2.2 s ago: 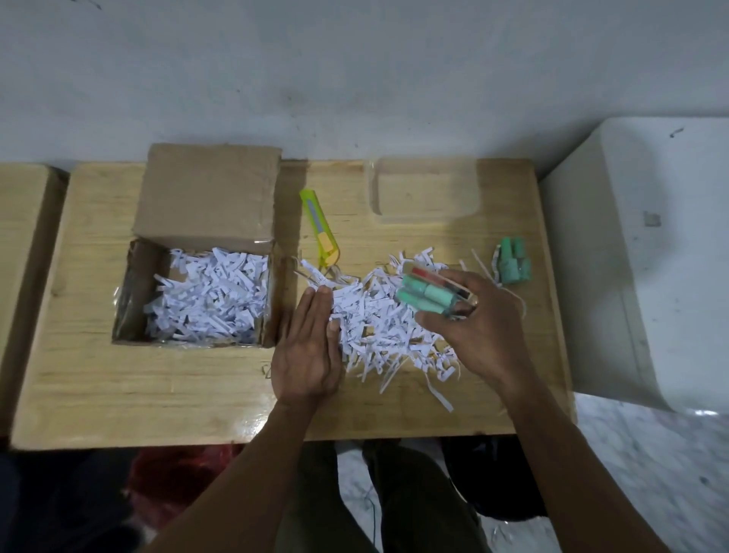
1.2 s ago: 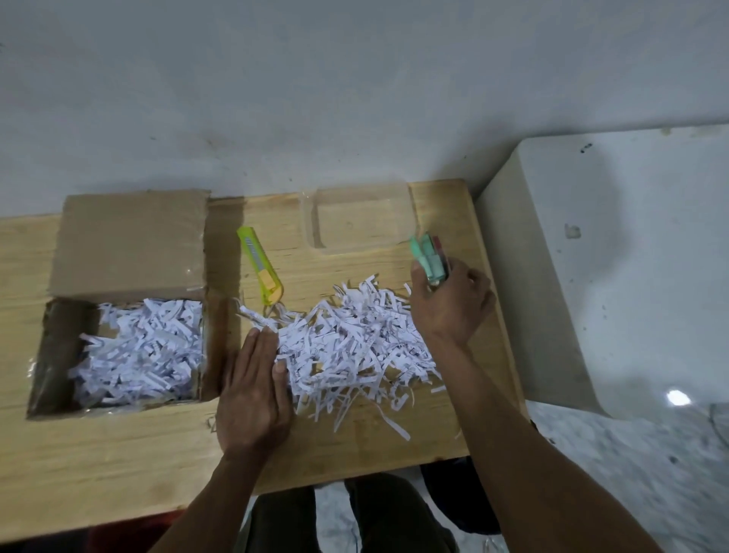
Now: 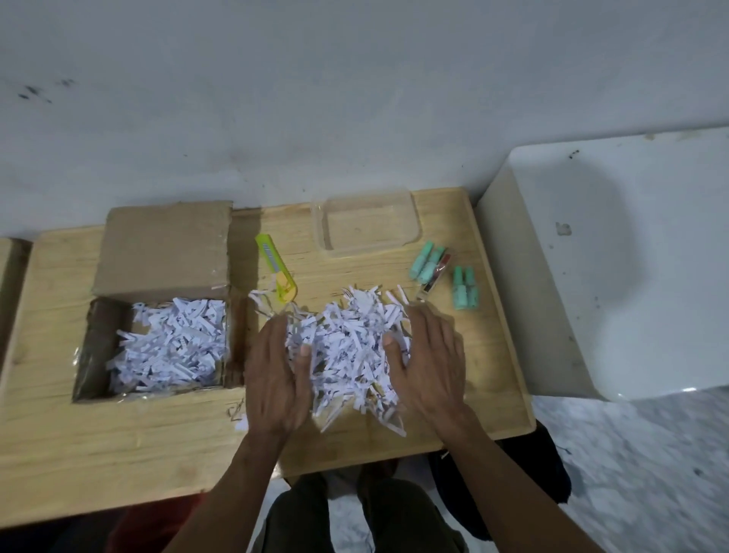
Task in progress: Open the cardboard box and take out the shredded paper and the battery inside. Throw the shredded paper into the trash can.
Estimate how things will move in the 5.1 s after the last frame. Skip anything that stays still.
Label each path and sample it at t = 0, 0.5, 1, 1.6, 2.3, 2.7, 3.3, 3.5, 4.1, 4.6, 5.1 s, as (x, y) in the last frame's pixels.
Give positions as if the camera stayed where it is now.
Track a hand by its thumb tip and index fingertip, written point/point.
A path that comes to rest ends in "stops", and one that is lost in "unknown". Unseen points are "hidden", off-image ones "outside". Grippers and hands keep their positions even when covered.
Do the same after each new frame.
pile of white shredded paper: (351, 350) (360, 347) (358, 344) (362, 302) (556, 416) (614, 498) (498, 451) (488, 450) stops
left hand: (300, 343)/(285, 315) (349, 360)/(335, 321) (339, 345)/(330, 327) (305, 284)/(302, 254) (570, 428)/(566, 380) outside/(691, 497) (533, 453)/(523, 430) (542, 460)/(528, 436) (659, 522)/(648, 478) (289, 441)/(274, 402) (322, 402)/(282, 363)
right hand: (390, 333)/(407, 307) (370, 375)/(391, 325) (382, 353)/(384, 328) (407, 314)/(422, 291) (663, 537)/(689, 512) outside (547, 479)/(556, 481) (555, 489)/(567, 491) (689, 539)/(693, 513) (438, 407)/(465, 376) (335, 387)/(401, 340)

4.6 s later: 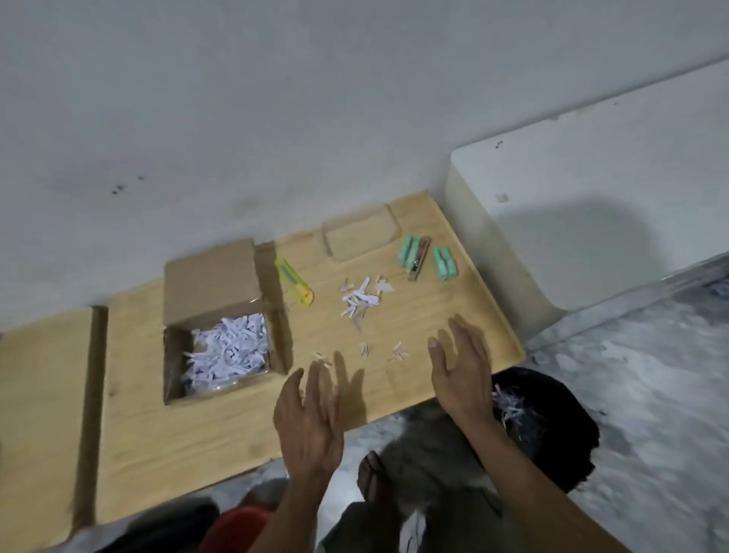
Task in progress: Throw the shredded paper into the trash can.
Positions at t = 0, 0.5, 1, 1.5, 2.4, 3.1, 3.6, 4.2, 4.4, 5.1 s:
small bunch of white paper scraps: (361, 299) (361, 299) (356, 299) (345, 312) (467, 368) (601, 452) hidden hidden hidden hidden
left hand: (329, 391)/(313, 369) (351, 371)/(314, 348) (310, 306)/(282, 297) (317, 314)/(315, 309) (390, 350)/(381, 329) (577, 404)/(565, 397) (578, 407)/(562, 387) (333, 404)/(323, 388) (293, 407)/(288, 393) (292, 396)/(278, 379)
right hand: (434, 340)/(452, 317) (358, 354)/(401, 308) (336, 323)/(362, 265) (332, 319)/(334, 287) (457, 353)/(454, 355) (606, 438)/(596, 455) (605, 426)/(605, 425) (444, 355)/(452, 342) (415, 360)/(433, 347) (364, 351)/(363, 351)

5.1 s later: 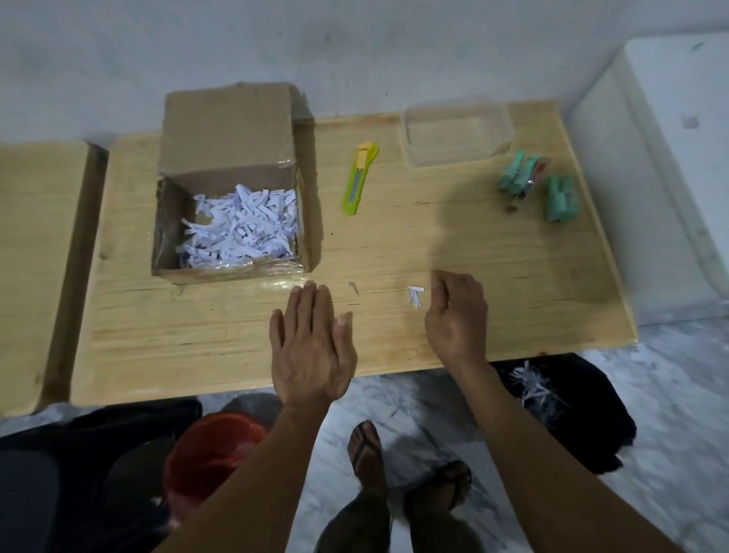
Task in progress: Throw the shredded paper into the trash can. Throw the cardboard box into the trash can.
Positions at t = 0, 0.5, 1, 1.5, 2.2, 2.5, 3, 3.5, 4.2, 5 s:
cardboard box with shredded paper inside: (231, 213) (231, 213) (231, 213) (231, 213) (231, 213) (231, 213) (231, 213) (251, 221) (239, 219) (241, 228)
few tiny white paper strips: (416, 295) (420, 293) (654, 388) hidden hidden hidden hidden hidden hidden hidden
left hand: (338, 316)/(318, 292) (346, 317)/(323, 291) (595, 336)/(583, 294) (603, 326)/(599, 289) (635, 327)/(606, 294) (580, 319)/(551, 277) (209, 240)/(213, 230) (148, 167)/(138, 163) (80, 127)/(131, 145) (191, 211)/(152, 172)
right hand: (439, 284)/(432, 284) (421, 293)/(423, 301) (669, 393)/(652, 404) (631, 427)/(623, 427) (677, 401)/(681, 394) (632, 328)/(630, 306) (327, 236)/(335, 218) (269, 157)/(277, 153) (308, 117)/(276, 133) (250, 211)/(278, 170)

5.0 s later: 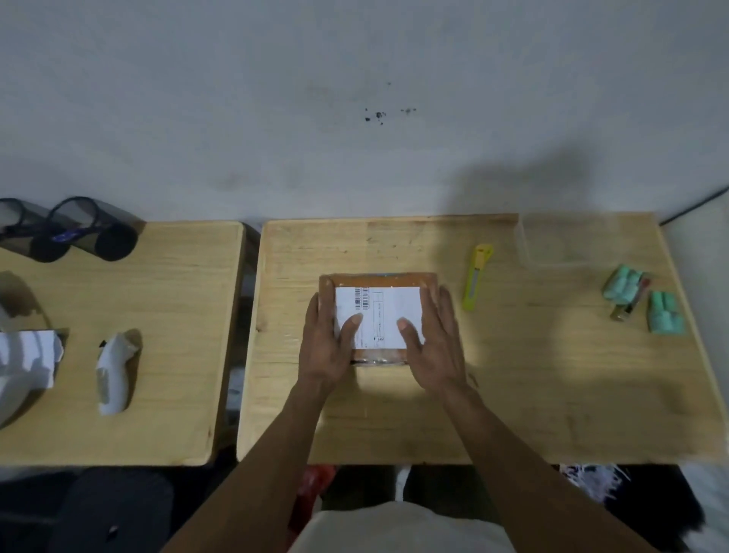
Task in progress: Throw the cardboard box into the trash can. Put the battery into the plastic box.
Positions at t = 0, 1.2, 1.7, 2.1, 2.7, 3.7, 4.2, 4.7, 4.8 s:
green batteries bundled with a red-and-black pack: (627, 288) (627, 288) (627, 288) (627, 288) (627, 288) (627, 288) (630, 281) (638, 285) (666, 275)
pair of green batteries: (665, 314) (665, 314) (665, 314) (665, 314) (665, 314) (665, 314) (660, 295) hidden hidden
cardboard box with shredded paper inside: (378, 318) (722, 510) outside outside outside hidden hidden hidden hidden
left hand: (357, 315)/(325, 278) outside/(720, 446) outside outside outside (602, 304)/(567, 275) (566, 253)/(518, 227) (576, 255)/(523, 224) (576, 255)/(524, 223)
right hand: (404, 318)/(427, 283) outside outside outside outside (700, 320)/(709, 310) (620, 286)/(657, 275) (639, 291)/(663, 288) (663, 279)/(683, 277)

